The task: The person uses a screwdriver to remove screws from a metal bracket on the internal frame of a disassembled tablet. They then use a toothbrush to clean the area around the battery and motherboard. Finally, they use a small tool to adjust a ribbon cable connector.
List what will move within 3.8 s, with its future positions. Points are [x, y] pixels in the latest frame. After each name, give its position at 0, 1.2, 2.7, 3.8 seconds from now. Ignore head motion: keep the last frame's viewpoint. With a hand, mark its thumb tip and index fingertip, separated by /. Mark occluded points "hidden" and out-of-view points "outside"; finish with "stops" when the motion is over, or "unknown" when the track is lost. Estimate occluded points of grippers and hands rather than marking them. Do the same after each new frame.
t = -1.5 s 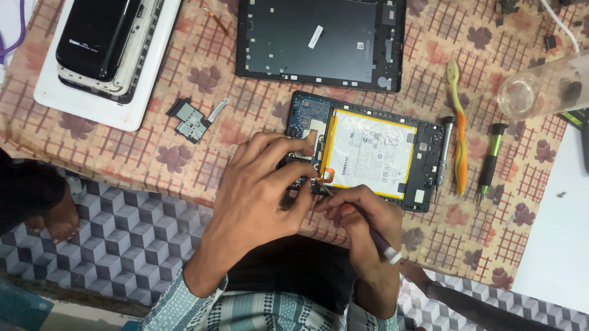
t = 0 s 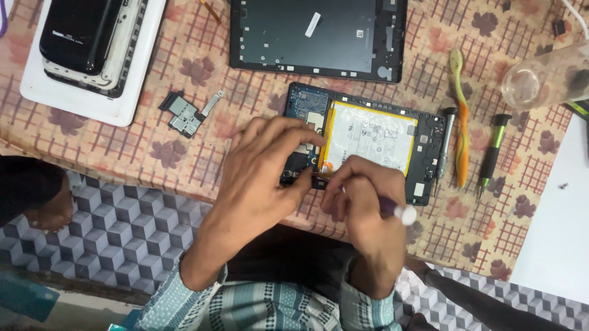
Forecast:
purple-handled screwdriver with white cap: [375, 202] [357, 188] [385, 212] [425, 175]
left hand: [304, 173]/[313, 141] [313, 171]/[318, 145] [310, 167]/[316, 140] [308, 171]/[314, 155]
right hand: [354, 181]/[331, 192] [343, 168]/[333, 167] [378, 195]/[362, 192] [403, 171]/[434, 153]

